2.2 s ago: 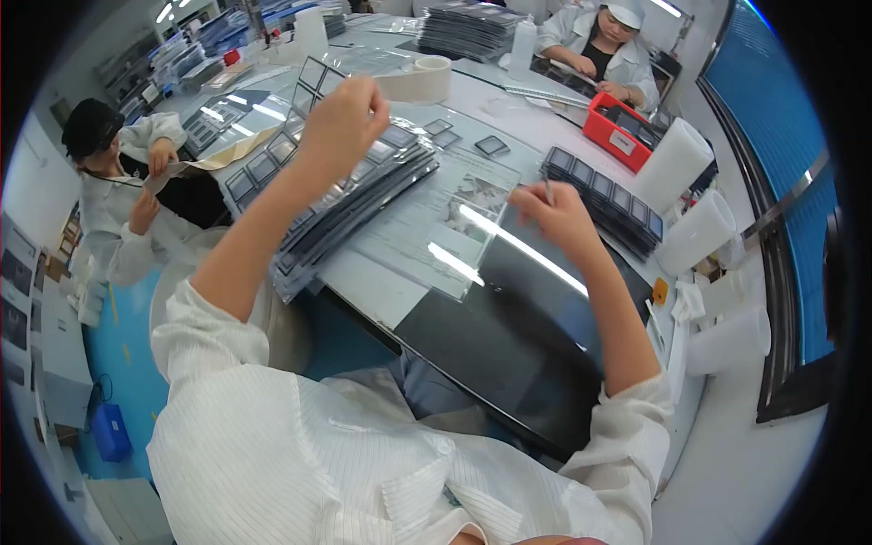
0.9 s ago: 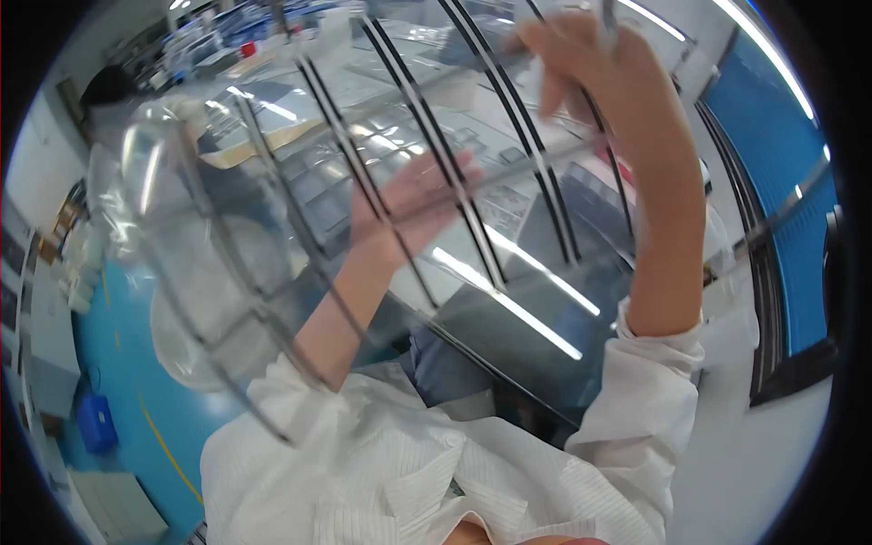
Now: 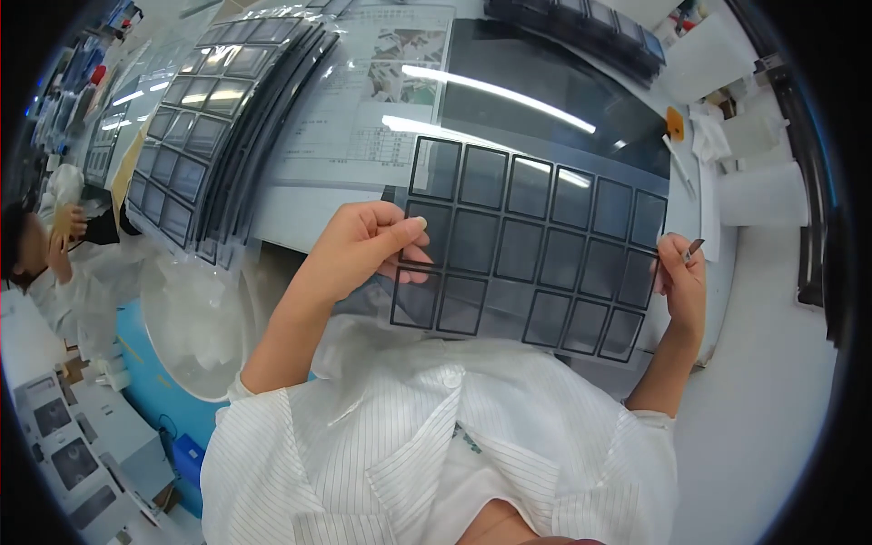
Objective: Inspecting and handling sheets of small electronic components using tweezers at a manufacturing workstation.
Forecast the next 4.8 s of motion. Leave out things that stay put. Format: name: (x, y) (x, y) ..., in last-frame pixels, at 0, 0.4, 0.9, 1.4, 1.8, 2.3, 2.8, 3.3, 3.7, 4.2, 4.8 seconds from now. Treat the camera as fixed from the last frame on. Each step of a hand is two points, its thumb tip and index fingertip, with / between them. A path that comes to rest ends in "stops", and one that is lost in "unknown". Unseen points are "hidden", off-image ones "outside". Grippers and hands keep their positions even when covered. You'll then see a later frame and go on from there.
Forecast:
clear sheet of black-framed panels: (525, 249) (527, 276) (534, 287) (532, 290) (528, 288) (524, 288) (517, 290) (515, 288) (512, 285) (513, 286) (511, 274)
small metal blade tool: (692, 249) (692, 263) (699, 275) (696, 275) (697, 271) (693, 273) (691, 273) (687, 273) (685, 272) (680, 272) (681, 260)
left hand: (424, 228)/(422, 243) (424, 243)/(417, 263) (431, 254)/(423, 271) (430, 254)/(421, 273) (426, 251)/(415, 271) (423, 250)/(415, 274) (417, 251)/(413, 272) (417, 251)/(411, 272) (412, 248)/(404, 269) (404, 242)/(395, 267) (392, 217)/(388, 250)
right hand: (661, 238)/(660, 267) (665, 252)/(662, 280) (674, 263)/(670, 292) (671, 261)/(666, 292) (670, 259)/(664, 289) (667, 260)/(662, 288) (665, 258)/(660, 288) (662, 257)/(656, 288) (661, 258)/(653, 289) (658, 256)/(655, 298) (657, 253)/(652, 287)

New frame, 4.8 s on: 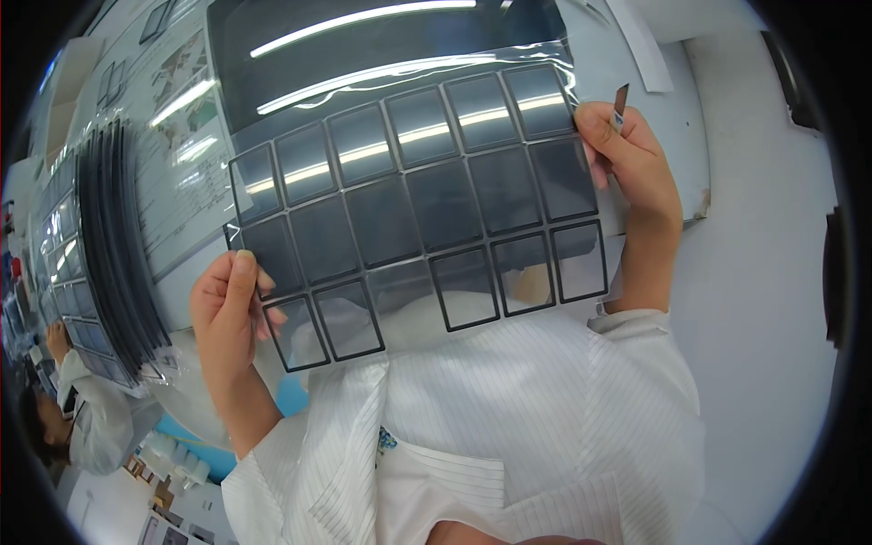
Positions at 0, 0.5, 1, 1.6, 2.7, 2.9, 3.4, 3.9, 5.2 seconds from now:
clear sheet of black-framed panels: (413, 214) (389, 222) (380, 227) (391, 221) (430, 215) (423, 218) (525, 144) (545, 177) (545, 177)
clear sheet of black-framed panels: (65, 259) (65, 259) (65, 259) (65, 259) (65, 259) (65, 259) (65, 259) (65, 259) (169, 165)
small metal blade tool: (620, 106) (627, 101) (637, 96) (637, 84) (617, 94) (619, 93) hidden hidden hidden
left hand: (239, 252)/(259, 281) (246, 253)/(267, 285) (258, 243)/(274, 286) (256, 240)/(270, 287) (236, 242)/(256, 279) (246, 243)/(263, 280) (419, 172)/(417, 207) (103, 125)/(85, 137) (134, 338)/(150, 312)
right hand: (580, 109)/(595, 155) (589, 106)/(599, 148) (601, 97)/(609, 135) (602, 96)/(579, 98) (574, 102)/(589, 146) (579, 106)/(588, 144) (665, 82)/(656, 93) (661, 70)/(665, 65) unknown

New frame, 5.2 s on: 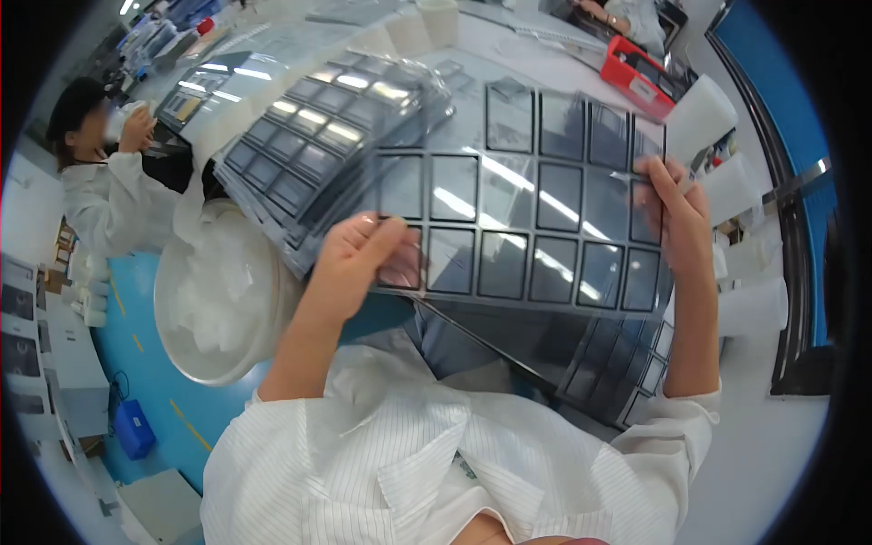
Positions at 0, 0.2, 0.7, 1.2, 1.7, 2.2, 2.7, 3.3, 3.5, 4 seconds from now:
clear sheet of black-framed panels: (525, 198) (559, 303) (565, 340) (563, 349) (535, 343) (526, 347) (516, 347) (492, 339) (489, 338) (483, 335)
small metal blade tool: hidden (698, 263) (704, 326) (700, 331) (679, 333) (674, 335) (668, 332) (647, 324) (644, 328) (639, 325)
left hand: (380, 212)/(398, 219) (462, 305)/(468, 325) (471, 345)/(475, 372) (471, 352)/(476, 382) (437, 318)/(444, 357) (426, 319)/(435, 357) (415, 312)/(420, 353) (381, 293)/(384, 333) (379, 293)/(380, 332) (376, 287)/(380, 327)
right hand: (665, 161)/(646, 167) (671, 258)/(666, 277) (684, 314)/(673, 333) (682, 318)/(671, 340) (657, 321)/(650, 344) (652, 322)/(643, 346) (648, 322)/(636, 347) (628, 316)/(617, 347) stops

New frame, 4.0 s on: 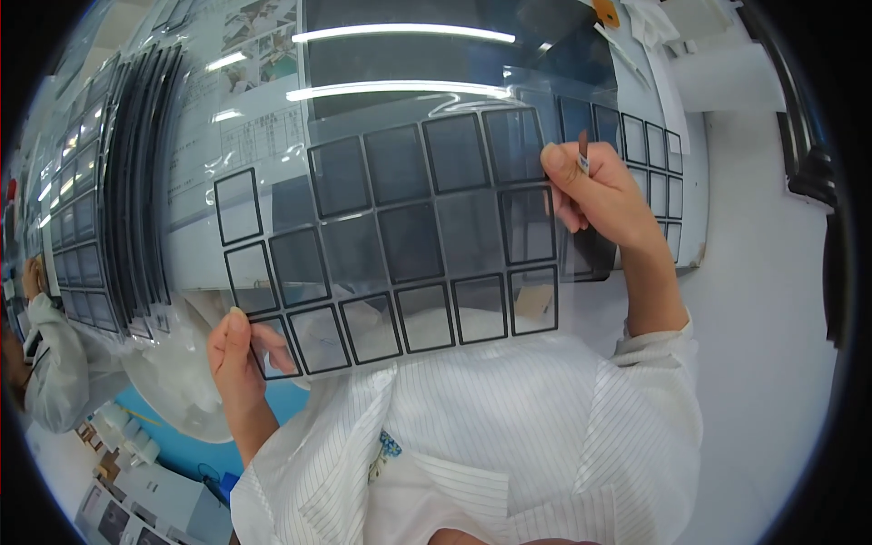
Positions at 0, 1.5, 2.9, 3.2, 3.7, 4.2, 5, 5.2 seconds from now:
clear sheet of black-framed panels: (386, 245) (426, 210) (466, 203) (473, 200) (450, 193) (418, 206) (408, 213) (406, 208)
small metal blade tool: (583, 151) (634, 110) (667, 112) (668, 112) (658, 96) (629, 86) (617, 91) (611, 92)
left hand: (227, 313)/(266, 341) (281, 282)/(321, 315) (335, 271)/(362, 310) (350, 275)/(370, 308) (305, 253)/(338, 316) (267, 256)/(299, 318) (261, 259)/(283, 315) (257, 256)/(278, 313)
right hand: (548, 145)/(566, 202) (601, 109)/(609, 149) (636, 112)/(635, 142) (639, 112)/(635, 138) (628, 103)/(629, 131) (599, 88)/(612, 137) (584, 96)/(609, 151) (577, 100)/(600, 150)

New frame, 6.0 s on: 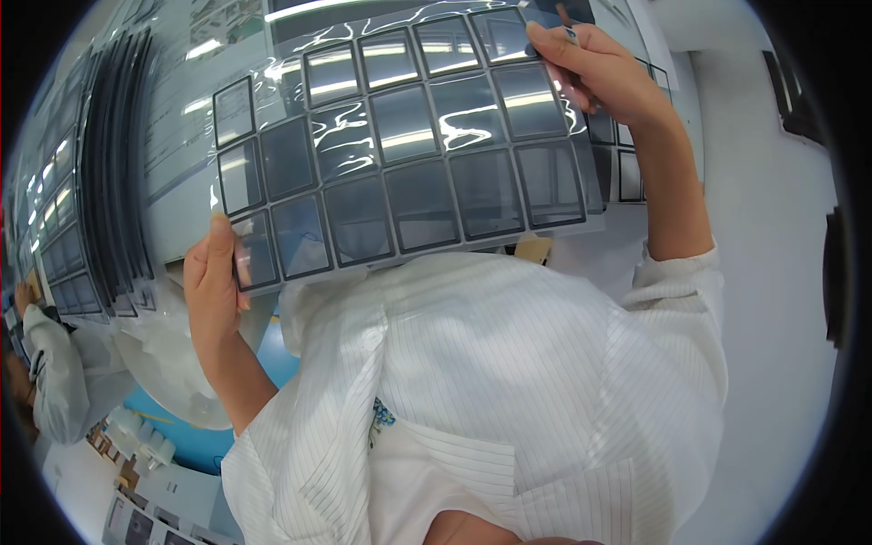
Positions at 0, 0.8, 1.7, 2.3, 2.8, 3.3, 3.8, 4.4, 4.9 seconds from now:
clear sheet of black-framed panels: (606, 129) (606, 129) (606, 129) (606, 129) (617, 122) (616, 126) (614, 125) (589, 114) (598, 120)
clear sheet of black-framed panels: (388, 140) (397, 134) (525, 106) (585, 103) (583, 106) (582, 111) (579, 110) (568, 106) (584, 107)
small metal blade tool: (567, 25) (564, 26) (690, 83) (700, 90) (685, 94) (682, 97) (680, 99) (669, 85) (679, 93)
left hand: (213, 216)/(237, 268) (203, 221)/(231, 267) (376, 165)/(383, 208) (523, 141)/(476, 163) (512, 148)/(459, 175) (512, 156)/(456, 175) (509, 156)/(455, 173) (523, 151)/(509, 141) (526, 140)/(502, 68)
right hand: (531, 29)/(570, 81) (530, 26)/(563, 86) (662, 68)/(643, 78) (680, 80)/(667, 88) (666, 79)/(655, 88) (662, 82)/(652, 93) (657, 86)/(654, 95) (655, 84)/(669, 101) (659, 92)/(663, 99)

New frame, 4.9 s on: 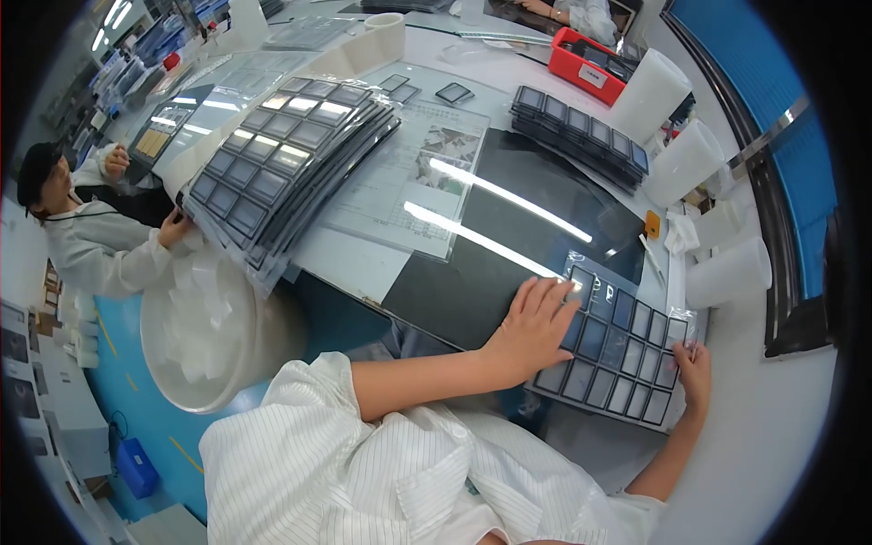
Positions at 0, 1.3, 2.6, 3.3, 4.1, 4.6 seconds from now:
clear sheet of black-framed panels: (616, 352) (489, 320) (483, 329) (480, 330) (481, 327) (472, 332)
clear sheet of black-framed panels: (614, 347) (484, 319) (474, 329) (470, 330) (472, 327) (465, 330)
small metal blade tool: (692, 347) (630, 316) (404, 402) (395, 409) (398, 405) (474, 324)
left hand: (567, 355)/(574, 302) (385, 319)/(388, 321) (386, 374)/(398, 354) (388, 367)/(401, 353) (386, 364)/(399, 346) (395, 327)/(410, 338)
right hand: (676, 346)/(678, 353) (600, 313)/(595, 318) (407, 380)/(408, 364) (411, 382)/(406, 369) (412, 384)/(412, 372) (496, 339)/(482, 323)

